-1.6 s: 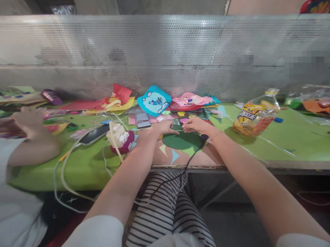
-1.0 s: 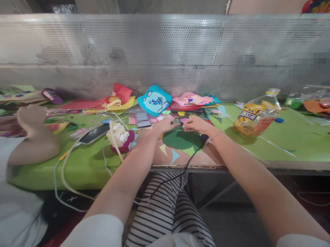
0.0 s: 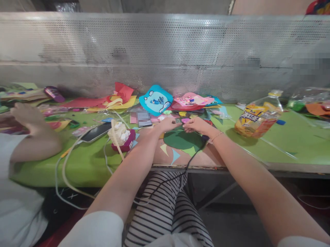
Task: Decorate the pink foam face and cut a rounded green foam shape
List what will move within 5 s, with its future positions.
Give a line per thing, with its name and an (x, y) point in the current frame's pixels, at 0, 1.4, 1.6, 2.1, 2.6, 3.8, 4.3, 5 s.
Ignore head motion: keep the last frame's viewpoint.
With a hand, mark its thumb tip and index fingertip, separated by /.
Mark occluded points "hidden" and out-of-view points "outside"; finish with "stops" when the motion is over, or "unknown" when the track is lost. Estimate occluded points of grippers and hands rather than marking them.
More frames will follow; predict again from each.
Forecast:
left hand: (182, 124)/(175, 129) (184, 129)/(180, 130) (185, 128)/(181, 130) (186, 128)/(183, 129) (186, 129)/(184, 130) (184, 129)/(182, 129) (182, 119)/(180, 126) (182, 118)/(180, 125)

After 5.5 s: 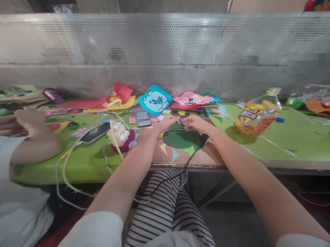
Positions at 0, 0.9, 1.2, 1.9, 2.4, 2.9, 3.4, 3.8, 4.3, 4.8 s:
thin green strip: (179, 127) (178, 128) (179, 128) (179, 129) (180, 131) (181, 134) (181, 134) (181, 134) (182, 134) hidden
left hand: (182, 118)/(179, 125) (180, 118)/(178, 125) (182, 121)/(178, 126) (182, 123)/(178, 128) (179, 130)/(178, 131) (182, 137)/(176, 134) (183, 138)/(176, 135) (182, 138)/(176, 135) (181, 138)/(176, 134) (185, 133)/(176, 134)
right hand: (182, 126)/(183, 124) (181, 125)/(184, 125) (181, 124)/(183, 126) (181, 131)/(183, 130) (180, 133)/(182, 131) (182, 134)/(183, 133) (181, 134)/(183, 133) (184, 134)/(184, 134) (189, 133)/(186, 133) (188, 128)/(187, 130)

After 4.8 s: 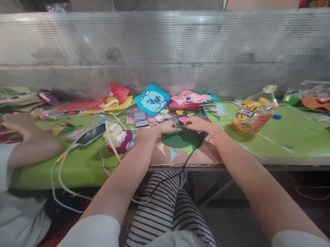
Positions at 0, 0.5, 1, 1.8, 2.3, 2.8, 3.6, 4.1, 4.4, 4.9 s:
left hand: (183, 132)/(174, 133) (182, 135)/(172, 134) (182, 133)/(171, 133) (178, 133)/(169, 132) (174, 123)/(166, 128) (171, 123)/(168, 118) (171, 122)/(166, 119) (169, 120)/(165, 119) (170, 122)/(164, 119) (169, 123)/(165, 120)
right hand: (186, 128)/(185, 129) (181, 130)/(179, 117) (179, 129)/(179, 116) (181, 131)/(173, 132) (180, 135)/(171, 131) (173, 143)/(171, 133) (169, 141)/(166, 132) (176, 142)/(171, 134) (171, 143)/(167, 134) (170, 146)/(167, 135)

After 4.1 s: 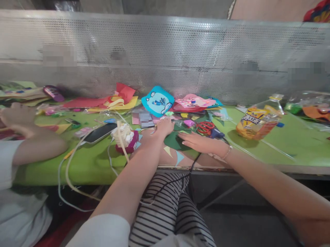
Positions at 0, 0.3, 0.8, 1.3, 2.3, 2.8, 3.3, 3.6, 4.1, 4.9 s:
right hand: (182, 144)/(176, 136) (177, 145)/(173, 136) (177, 148)/(173, 137) (179, 150)/(174, 140) (184, 145)/(180, 137) (183, 147)/(179, 139) (190, 140)/(185, 139) (188, 140)/(186, 140) (194, 141)/(186, 142) (193, 138)/(191, 139)

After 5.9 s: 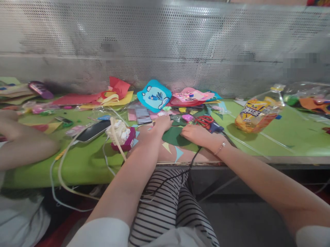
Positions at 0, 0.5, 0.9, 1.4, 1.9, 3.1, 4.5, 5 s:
left hand: (173, 121)/(168, 119) (173, 121)/(168, 118) (172, 121)/(168, 118) (181, 121)/(176, 117) (181, 122)/(176, 120) (180, 123)/(174, 120) (180, 122)/(173, 120) (183, 123)/(175, 119)
right hand: (183, 136)/(184, 138) (180, 133)/(182, 135) (193, 127)/(183, 125) (195, 133)/(190, 134) (194, 135)/(191, 137) (191, 135)/(186, 135) (190, 135)/(181, 134) (192, 134)/(186, 136)

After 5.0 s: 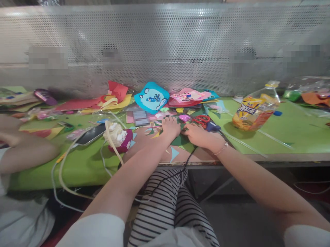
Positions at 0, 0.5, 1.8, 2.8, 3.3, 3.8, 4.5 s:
rounded dark green foam shape: (177, 137) (178, 137) (178, 136) (177, 137) (172, 134) stops

